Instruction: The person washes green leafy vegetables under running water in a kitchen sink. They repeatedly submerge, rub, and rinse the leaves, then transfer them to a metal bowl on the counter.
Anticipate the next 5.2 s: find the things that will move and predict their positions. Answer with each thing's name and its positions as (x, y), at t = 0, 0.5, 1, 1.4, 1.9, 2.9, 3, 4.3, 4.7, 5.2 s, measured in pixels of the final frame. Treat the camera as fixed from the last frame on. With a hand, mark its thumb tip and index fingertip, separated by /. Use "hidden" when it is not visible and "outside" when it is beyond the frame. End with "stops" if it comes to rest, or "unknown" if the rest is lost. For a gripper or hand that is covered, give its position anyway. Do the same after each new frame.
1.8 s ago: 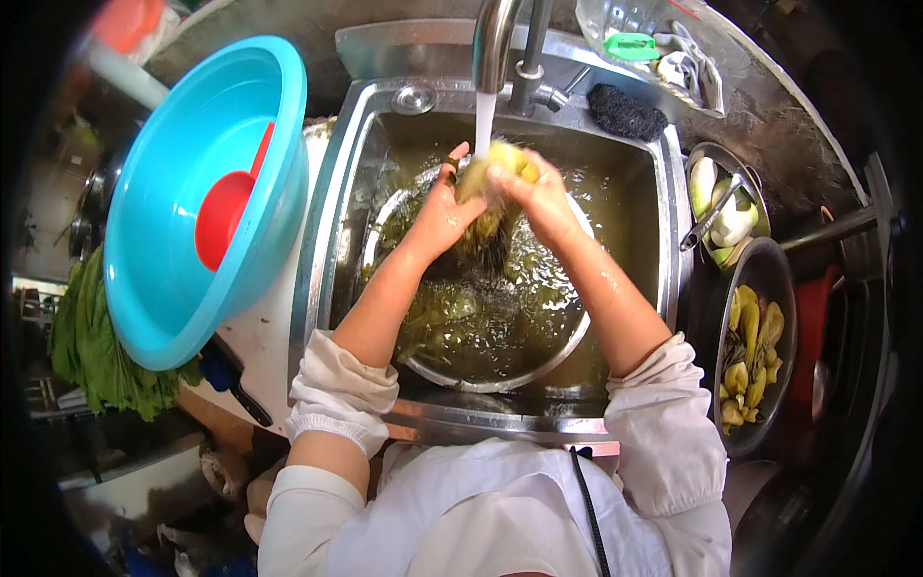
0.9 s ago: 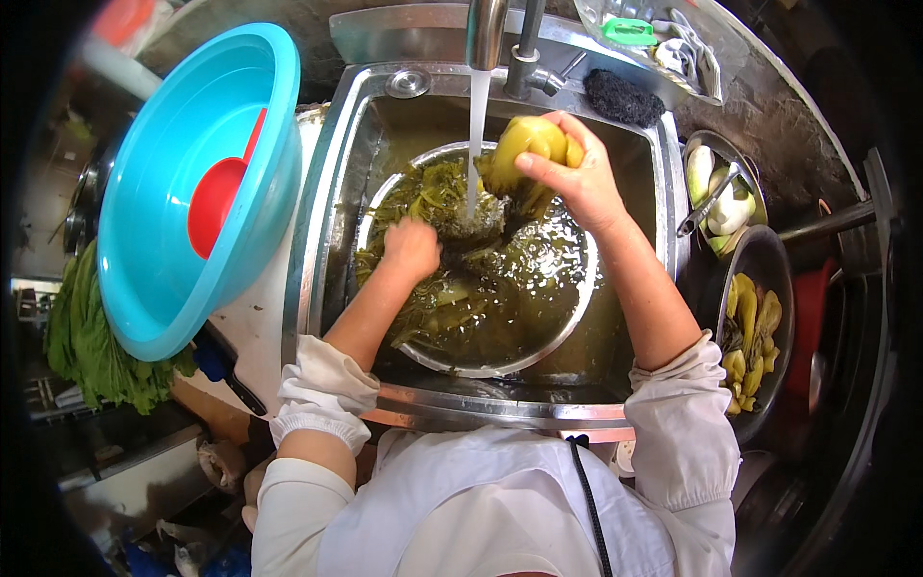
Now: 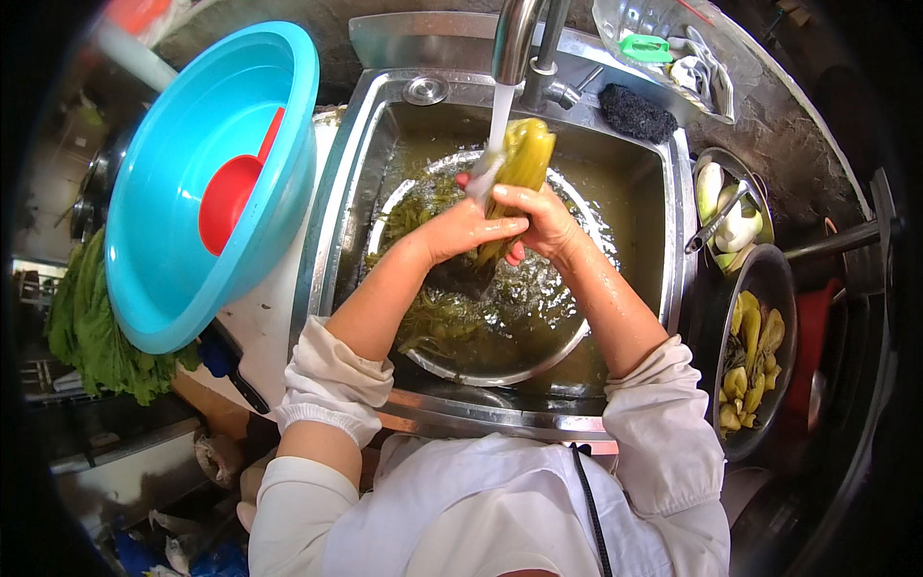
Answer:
bunch of yellow-green mustard greens: (516, 180) (555, 191) (576, 201) (646, 163) (634, 237) (529, 176) (528, 178) (620, 222) (617, 232) (613, 239)
left hand: (519, 225)/(525, 217) (509, 287)/(501, 285) (493, 333)/(485, 327) (494, 343)/(507, 321) (484, 202)/(495, 187) (501, 220)/(504, 207) (499, 227)/(503, 216) (448, 256)/(433, 241) (482, 279)/(472, 253) (464, 285)/(456, 249)
right hand: (503, 188)/(482, 169) (554, 149)/(557, 158) (585, 159)/(586, 166) (637, 143)/(637, 151) (620, 231)/(617, 222) (511, 175)/(504, 170) (510, 177)/(503, 173) (603, 219)/(600, 206) (599, 234)/(597, 223) (591, 246)/(592, 232)

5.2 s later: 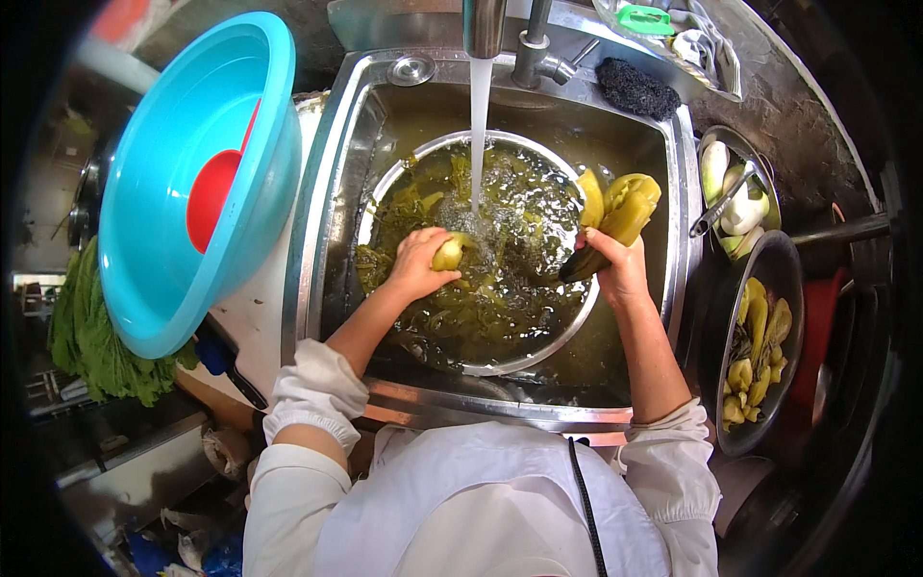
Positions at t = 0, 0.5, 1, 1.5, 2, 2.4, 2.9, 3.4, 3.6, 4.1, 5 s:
bunch of yellow-green mustard greens: (613, 224) (521, 166) (540, 138) (553, 129) (513, 156) (531, 139) (535, 137) (515, 187) (518, 210) (530, 229) (760, 315)
left hand: (458, 271)/(449, 234) (495, 148)/(497, 131) (491, 210)/(500, 207) (450, 212)/(451, 179) (477, 128)/(495, 126) (489, 122)/(488, 108) (474, 181)/(510, 196) (475, 174)/(506, 169) (488, 209)/(517, 202) (502, 231)/(530, 226) (432, 199)/(401, 183)
right hand: (589, 231)/(590, 215) (488, 211)/(496, 155) (543, 133)/(536, 109) (552, 129)/(544, 104) (507, 174)/(497, 138) (484, 178)/(486, 138) (523, 142)/(509, 122) (480, 218)/(489, 179) (479, 249)/(491, 212) (490, 263)/(497, 231) (766, 330)/(778, 316)

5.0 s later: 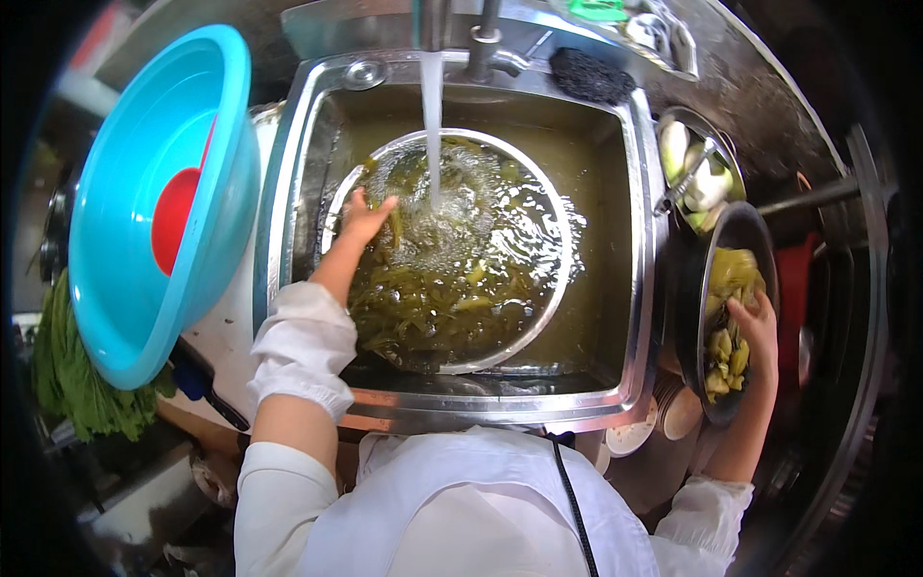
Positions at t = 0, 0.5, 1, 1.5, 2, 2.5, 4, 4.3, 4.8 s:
left hand: (391, 202)/(360, 188) (447, 268)/(455, 241) (361, 293)/(348, 246) (420, 341)/(406, 313) (475, 329)/(469, 317) (401, 250)/(398, 267) (416, 343)/(425, 325) (422, 335)/(397, 327) (465, 341)/(465, 328)
right hand: (739, 299)/(751, 285) (590, 155)/(591, 107) (532, 56)/(527, 39) (462, 334)/(479, 295) (467, 293)/(471, 288) (470, 291)/(474, 284) (497, 253)/(492, 237) (517, 244)/(512, 235) (514, 246)/(503, 236)

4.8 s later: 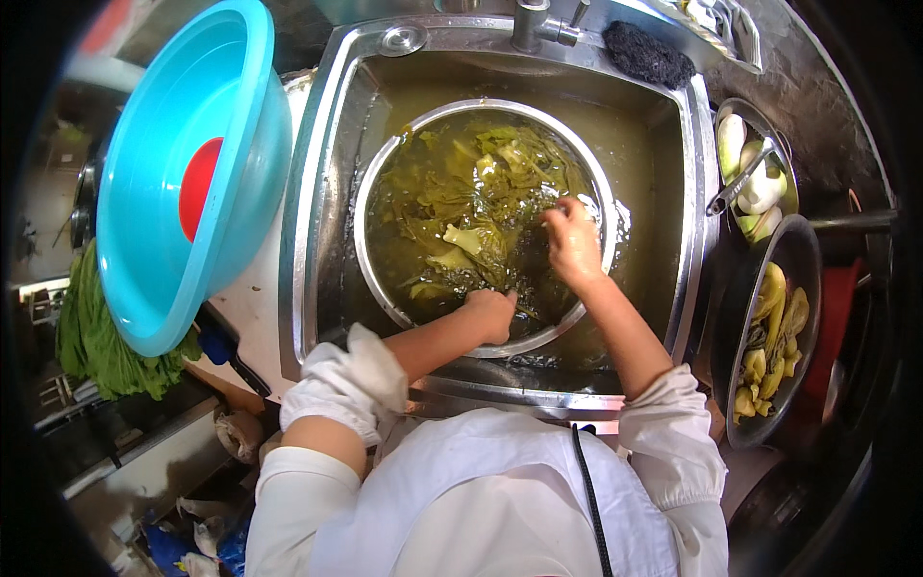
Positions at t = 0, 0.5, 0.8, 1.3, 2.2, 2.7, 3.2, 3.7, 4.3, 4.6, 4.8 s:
bunch of yellow-green mustard greens: (552, 219) (553, 226) (510, 210) (571, 234) (595, 227) (517, 264) (565, 264) (573, 262) (553, 270) (565, 273) (561, 266)
left hand: (498, 324)/(499, 309) (455, 231)/(445, 223) (490, 205)/(481, 209) (429, 251)/(428, 232) (426, 312)/(423, 304) (435, 270)/(425, 260) (487, 160)/(475, 155) (450, 169)/(446, 164) (515, 165)/(494, 158) (519, 175)/(504, 160) (483, 172)/(476, 153)
right hand: (557, 230)/(546, 218) (539, 220)/(539, 204) (501, 223)/(505, 192) (552, 226)/(550, 219) (570, 212)/(577, 215) (503, 270)/(487, 239) (533, 279)/(545, 238) (535, 264)/(554, 249) (526, 284)/(548, 252) (539, 280)/(557, 255) (534, 279)/(554, 246)

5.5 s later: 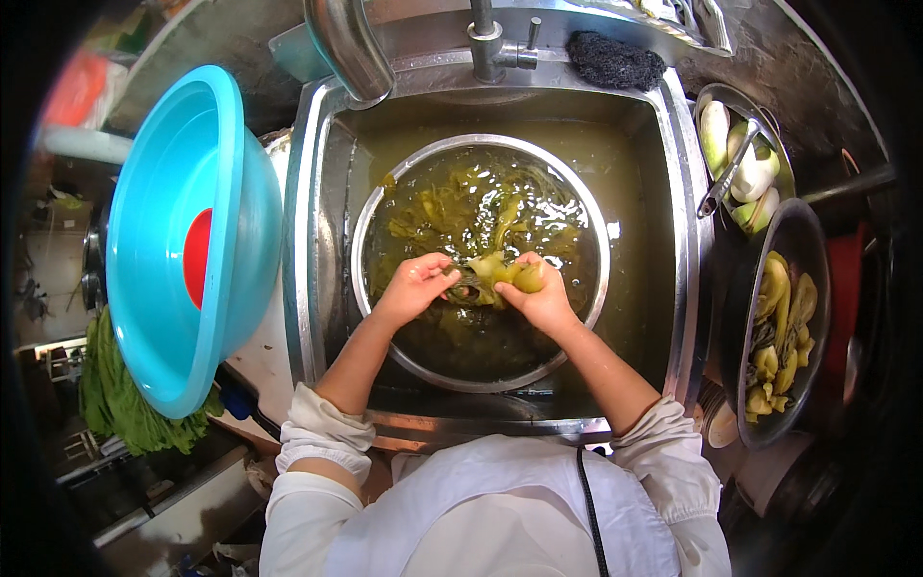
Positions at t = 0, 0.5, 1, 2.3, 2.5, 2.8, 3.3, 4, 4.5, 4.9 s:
bunch of yellow-green mustard greens: (499, 277) (516, 283) (546, 310) (578, 285) (579, 288) (577, 297) (579, 314) (567, 306) stops
left hand: (460, 283)/(458, 275) (490, 296)/(496, 270) (504, 222)/(493, 206) (422, 206)/(430, 192) (392, 193)/(404, 183) (389, 220)/(405, 209) (449, 208)/(433, 204) (417, 226)/(424, 203) (457, 213)/(449, 206) (435, 214)/(431, 203)
right hand: (497, 286)/(511, 271) (502, 294)/(516, 279) (527, 321)/(536, 295) (565, 287)/(571, 262) (561, 295)/(566, 267) (564, 308)/(565, 279) (564, 328)/(568, 297) (551, 319)/(552, 294) (554, 315)/(555, 289) (557, 316)/(559, 291)

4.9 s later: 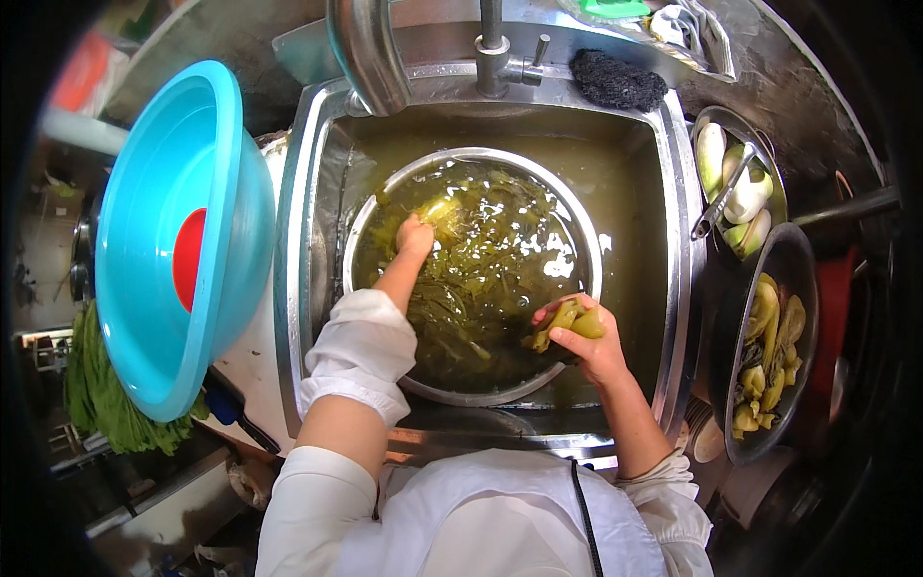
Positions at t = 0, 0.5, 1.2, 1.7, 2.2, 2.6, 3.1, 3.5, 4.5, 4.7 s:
bunch of yellow-green mustard greens: (565, 323) (556, 318) (544, 249) (524, 254) (573, 250) (604, 252) (601, 261) (589, 270) (575, 293) (578, 291)
left hand: (429, 225)/(425, 214) (435, 223)/(427, 211) (461, 254)/(470, 237) (510, 292)/(504, 240) (545, 306)/(553, 251) (456, 244)/(456, 238) (402, 218)/(394, 208) (416, 207)/(414, 202) (468, 200)/(458, 204) (444, 191)/(447, 179)
right hand: (551, 334)/(553, 309) (540, 330)/(543, 305) (558, 223)/(549, 213) (515, 292)/(533, 220) (571, 270)/(591, 204) (605, 272)/(627, 213) (591, 292)/(622, 219) (575, 317)/(601, 224) (570, 330)/(585, 262) (571, 328)/(589, 256)

